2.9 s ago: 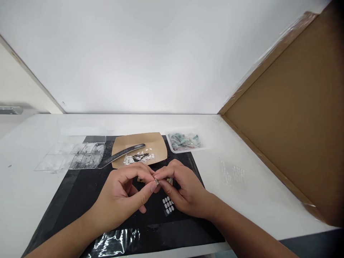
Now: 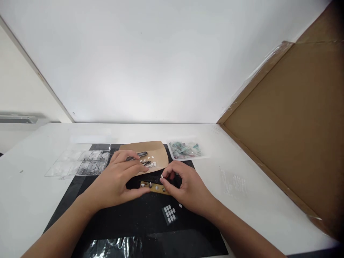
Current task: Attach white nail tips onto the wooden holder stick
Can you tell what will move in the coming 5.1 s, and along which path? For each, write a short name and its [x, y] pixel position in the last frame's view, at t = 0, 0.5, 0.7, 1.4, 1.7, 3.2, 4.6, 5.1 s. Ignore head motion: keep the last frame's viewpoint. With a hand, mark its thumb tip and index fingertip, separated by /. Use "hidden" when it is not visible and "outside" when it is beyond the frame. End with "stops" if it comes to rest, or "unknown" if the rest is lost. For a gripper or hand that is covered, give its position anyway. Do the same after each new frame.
small white oval adhesive tab: [162, 176] [156, 185] [155, 186] [158, 187] [158, 187] hidden hidden hidden
translucent nail tip: hidden hidden hidden hidden hidden [176, 171] [170, 175] [162, 183]
left hand: [146, 185]/[148, 171] [151, 194]/[154, 178] [150, 191]/[155, 178] [149, 187]/[155, 178] [150, 188]/[155, 178] [136, 165]/[148, 152] [150, 179]/[156, 172] [156, 185]/[160, 183]
right hand: [164, 180]/[165, 181] [159, 187]/[158, 186] [159, 188]/[157, 188] [162, 189]/[159, 188] [162, 189]/[159, 188] [180, 168]/[179, 170] [171, 170]/[173, 171] [162, 182]/[166, 184]

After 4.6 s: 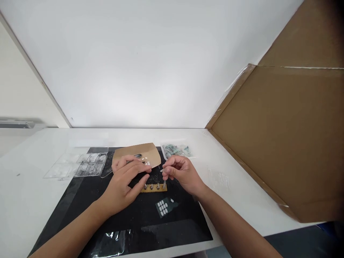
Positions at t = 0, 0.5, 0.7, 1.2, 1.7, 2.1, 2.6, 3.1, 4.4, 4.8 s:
black curved nail file: [135, 156] [135, 156] [135, 156] [135, 156] [125, 161] [121, 161] [124, 160] [132, 162] stops
translucent nail tip: [162, 171] [155, 178] [155, 178] [153, 176] [157, 170] [158, 165] [153, 163] [147, 153] [138, 158] [143, 149]
left hand: [145, 175]/[151, 169] [150, 181]/[153, 178] [150, 178]/[153, 178] [148, 177]/[151, 178] [125, 159]/[125, 160] [126, 160]/[127, 159] [133, 157]/[137, 151] [137, 160]/[143, 166] stops
right hand: [162, 166]/[165, 168] [155, 176]/[158, 179] [154, 184]/[157, 177] [154, 177]/[154, 176] [158, 169]/[160, 173] [159, 166]/[159, 164] [153, 162]/[156, 166] [150, 153]/[151, 157] [143, 151]/[147, 160] [144, 151]/[147, 160]

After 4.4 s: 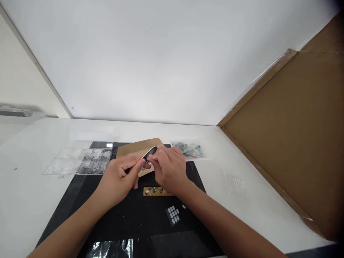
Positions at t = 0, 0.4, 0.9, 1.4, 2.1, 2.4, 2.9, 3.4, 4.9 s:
black curved nail file: [138, 163] [141, 163] [141, 163] [142, 160] [138, 163] [143, 168] [146, 170] [145, 169] [145, 164]
translucent nail tip: [148, 158] [154, 149] [151, 151] [155, 151] [160, 154] [159, 156] [157, 154] [154, 155] [154, 153]
left hand: [146, 160]/[150, 164] [147, 160]/[150, 165] [146, 160]/[150, 165] [145, 158]/[147, 167] [148, 161]/[146, 158] [147, 159]/[147, 173] [152, 164]/[153, 177] [151, 165]/[148, 182] [144, 169]/[150, 167]
right hand: [155, 151]/[159, 161] [155, 151]/[159, 161] [154, 150]/[158, 160] [157, 150]/[160, 157] [164, 150]/[164, 155] [162, 153]/[163, 159] [161, 152]/[163, 158] [157, 151]/[161, 161] [157, 152]/[161, 162]

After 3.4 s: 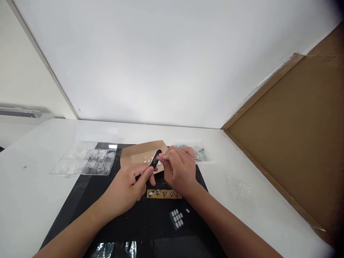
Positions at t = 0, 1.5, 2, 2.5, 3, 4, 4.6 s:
black curved nail file: [149, 171] [149, 166] [133, 159] [138, 155] [133, 161] stops
translucent nail tip: [157, 157] [158, 155] [160, 157] [163, 160] [162, 168] [170, 177] [170, 180]
left hand: [154, 167]/[152, 184] [148, 171]/[153, 168] [142, 159]/[140, 149] [143, 156]/[147, 147] [160, 168]/[162, 169] [167, 181]/[169, 185] [168, 183]/[170, 192]
right hand: [161, 153]/[165, 163] [161, 154]/[165, 164] [161, 156]/[164, 160] [163, 159]/[166, 160] [165, 167]/[171, 170] [164, 180]/[178, 184] [163, 181]/[174, 176]

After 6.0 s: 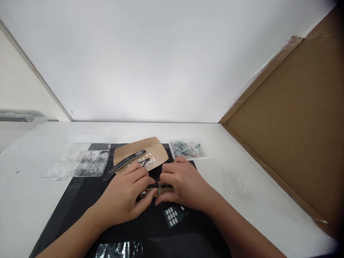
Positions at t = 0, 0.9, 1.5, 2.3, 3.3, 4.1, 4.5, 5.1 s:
translucent nail tip: hidden hidden hidden hidden [166, 167] [166, 167] [167, 166] [157, 175]
left hand: [152, 189]/[156, 186] [141, 201]/[156, 196] [149, 197]/[157, 195] [157, 198]/[162, 193] [159, 194]/[159, 191] [160, 190]/[162, 184] [158, 195]/[155, 183] [153, 182]/[157, 175]
right hand: [154, 205]/[166, 187] [154, 202]/[163, 186] [155, 199]/[163, 187] [169, 169]/[165, 160] [175, 155]/[174, 150] [168, 167]/[170, 166] [170, 165]/[172, 166] [160, 176]/[158, 176]

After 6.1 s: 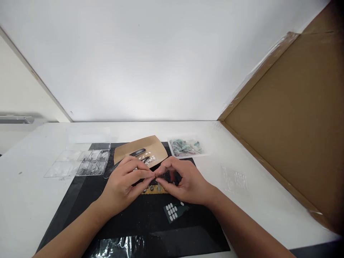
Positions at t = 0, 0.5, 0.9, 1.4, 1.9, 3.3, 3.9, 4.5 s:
left hand: [151, 175]/[154, 175] [150, 178]/[153, 178] [149, 179]/[154, 178] [137, 164]/[146, 158] [129, 159]/[140, 155] [131, 162]/[140, 160] stops
right hand: [160, 180]/[158, 173] [155, 182]/[156, 174] [155, 184]/[159, 172] [155, 186]/[157, 174] [153, 192]/[151, 183] [153, 191]/[149, 183] [152, 191]/[148, 183] [152, 192]/[152, 187]

